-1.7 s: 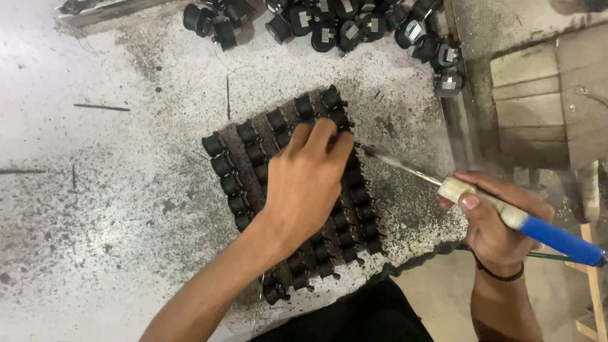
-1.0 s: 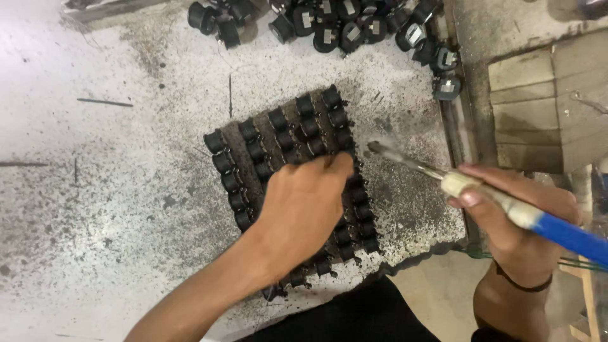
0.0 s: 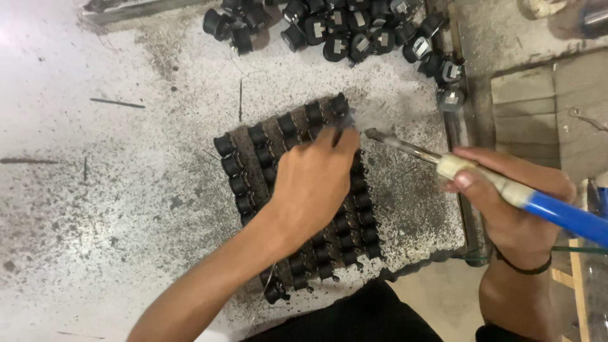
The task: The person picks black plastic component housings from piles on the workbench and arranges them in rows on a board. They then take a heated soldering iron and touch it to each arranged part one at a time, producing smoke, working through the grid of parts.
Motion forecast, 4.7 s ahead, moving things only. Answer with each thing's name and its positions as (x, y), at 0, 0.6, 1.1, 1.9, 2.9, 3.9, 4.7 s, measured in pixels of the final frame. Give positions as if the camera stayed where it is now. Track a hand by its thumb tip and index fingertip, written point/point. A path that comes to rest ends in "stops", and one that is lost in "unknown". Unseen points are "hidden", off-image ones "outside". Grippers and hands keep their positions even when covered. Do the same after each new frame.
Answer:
soldering iron with blue and cream handle: (477, 176) (471, 154) (464, 152) (448, 162) (452, 183) (445, 180) (451, 198)
thin solder wire: (270, 276) (256, 262) (259, 269) (232, 308) (232, 322) (238, 314) hidden
left hand: (334, 152)/(351, 134) (326, 129)/(333, 122) (338, 127)/(341, 121) (304, 139)/(309, 133) (306, 157)/(315, 143) (319, 152)/(321, 143) (317, 167)/(323, 156)
right hand: (460, 174)/(462, 151) (457, 144)/(456, 130) (440, 149)/(448, 125) (429, 151)/(429, 136) (435, 175)/(434, 158) (416, 172)/(421, 148) (432, 190)/(434, 168)

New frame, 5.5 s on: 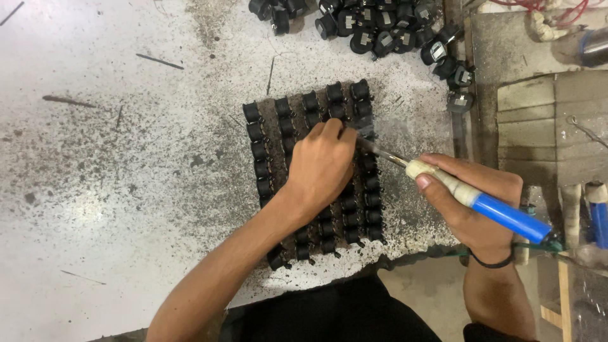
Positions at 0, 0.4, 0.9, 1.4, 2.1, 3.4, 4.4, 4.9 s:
soldering iron with blue and cream handle: (447, 183) (458, 212) (450, 213) (458, 228) (454, 217) (457, 237) (462, 259) (476, 258)
left hand: (335, 151)/(342, 136) (323, 171)/(333, 155) (335, 180)/(340, 170) (317, 187)/(333, 166) (330, 176)/(338, 164) (336, 198)/(343, 186) (337, 216)/(347, 199) (335, 198)/(341, 186)
right hand: (427, 180)/(433, 157) (445, 204)/(445, 187) (427, 203)/(435, 182) (453, 217)/(449, 199) (438, 207)/(441, 188) (441, 228)/(446, 210) (441, 249)/(449, 230) (449, 249)/(453, 227)

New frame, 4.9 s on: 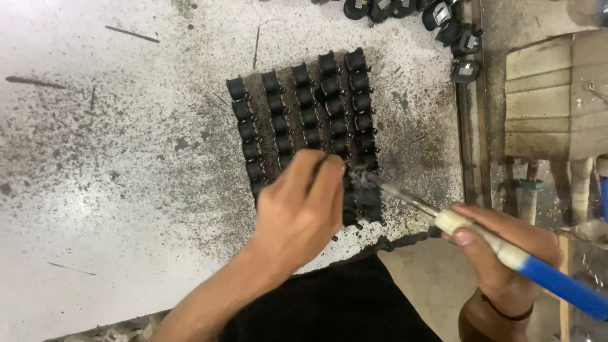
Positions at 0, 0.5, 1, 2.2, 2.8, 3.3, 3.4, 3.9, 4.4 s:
soldering iron with blue and cream handle: (480, 237) (467, 256) (457, 264) (451, 289) (466, 302) (453, 307) (459, 304) (454, 311) (445, 319)
thin solder wire: hidden (261, 255) (268, 247) (270, 263) (260, 271) (276, 273) (266, 276) (205, 290) (246, 276)
left hand: (331, 179)/(337, 166) (335, 217)/(345, 194) (347, 210)/(352, 192) (354, 218)/(357, 205) (339, 249)/(347, 232) (351, 241)/(355, 229) (343, 242)/(347, 228) (278, 263)/(287, 239) (317, 261)/(326, 241)
right hand: (451, 229)/(455, 206) (445, 252)/(452, 229) (432, 257)/(440, 231) (429, 280)/(441, 257) (448, 294)/(454, 269) (429, 300)/(429, 302) (439, 300)/(437, 294) (438, 303)/(441, 279) (428, 311)/(433, 281)

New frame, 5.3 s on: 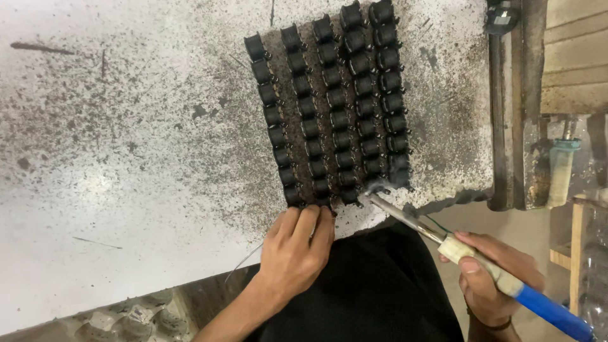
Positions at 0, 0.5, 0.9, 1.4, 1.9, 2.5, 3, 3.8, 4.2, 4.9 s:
soldering iron with blue and cream handle: (481, 265) (487, 262) (482, 264) (474, 263) (458, 268) (474, 242) (488, 237) (449, 238) (483, 195) (452, 211)
thin solder wire: (252, 254) (260, 249) (267, 244) (269, 243) hidden hidden hidden hidden (339, 143) (347, 105)
left hand: (323, 230)/(320, 214) (157, 221)/(144, 196) (333, 213)/(342, 191) (343, 210)/(351, 192) (344, 205)/(353, 186) (335, 203)/(344, 176) (337, 193)/(344, 168) (338, 187)/(346, 162) (325, 142)/(333, 103) (338, 164)/(346, 143)
right hand: (469, 256)/(464, 235) (472, 256)/(468, 235) (465, 255)/(464, 232) (451, 255)/(460, 228) (437, 267)/(440, 243) (454, 235)/(458, 214) (456, 225)/(456, 209) (425, 224)/(438, 199) (473, 190)/(467, 172) (424, 194)/(438, 171)

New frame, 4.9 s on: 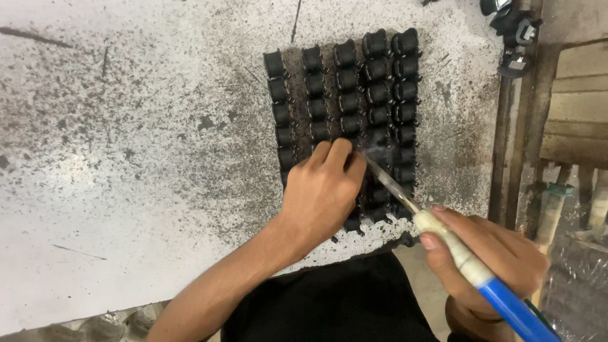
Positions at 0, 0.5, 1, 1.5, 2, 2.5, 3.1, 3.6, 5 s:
soldering iron with blue and cream handle: (452, 249) (483, 211) (470, 205) (500, 198) (478, 173) (469, 178) (484, 145) (476, 140) (482, 105)
thin solder wire: (372, 146) (381, 119) hidden hidden hidden hidden (250, 260) (255, 259) (255, 255)
left hand: (339, 183)/(350, 164) (343, 129)/(366, 99) (346, 158)/(351, 140) (333, 153)/(353, 122) (340, 137)/(344, 123) (344, 142)/(352, 121) (339, 113)/(346, 97) (346, 112)/(352, 99) (344, 92)/(348, 73)
right hand: (426, 228)/(441, 207) (475, 201)/(470, 183) (454, 194)/(462, 177) (472, 181)/(471, 163) (471, 170)/(469, 153) (443, 173)/(457, 145) (473, 143)/(470, 126) (452, 138)/(464, 112) (448, 104)/(458, 77)

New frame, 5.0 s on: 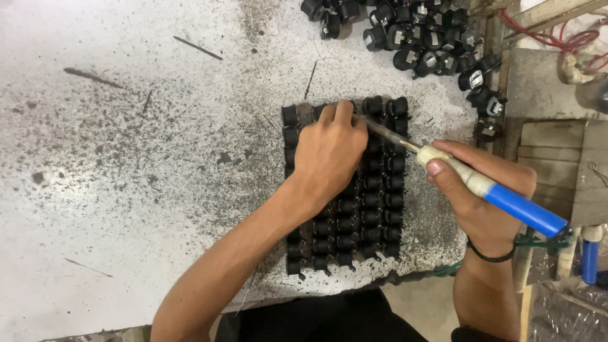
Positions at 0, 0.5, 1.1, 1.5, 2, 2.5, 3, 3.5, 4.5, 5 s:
soldering iron with blue and cream handle: (454, 171) (487, 183) (571, 289) (557, 251) stops
cream soldering iron with teal collar: (522, 249) (522, 249) (522, 249) (528, 277) (445, 264) (463, 185) (446, 156) (468, 166) (410, 164) (410, 188)
thin solder wire: (251, 283) (246, 276) (336, 284) (399, 289) (363, 285) (244, 273) (248, 277) (244, 274) (314, 180) (338, 148)
left hand: (344, 139)/(349, 123) (338, 110)/(337, 105) (307, 211)/(320, 207) (386, 291)/(397, 285) (419, 250)/(431, 245) (329, 127)/(350, 117) (332, 141)/(343, 126) (320, 111)/(330, 93) (308, 131)/(318, 117) (315, 164)/(325, 145)
right hand: (432, 160)/(440, 139) (453, 165)/(458, 145) (577, 290)/(544, 264) (495, 263)/(509, 267) (377, 287)/(406, 261) (440, 184)/(443, 164) (440, 171)/(441, 155) (450, 172)/(455, 152) (434, 173)/(436, 154) (435, 202)/(433, 183)

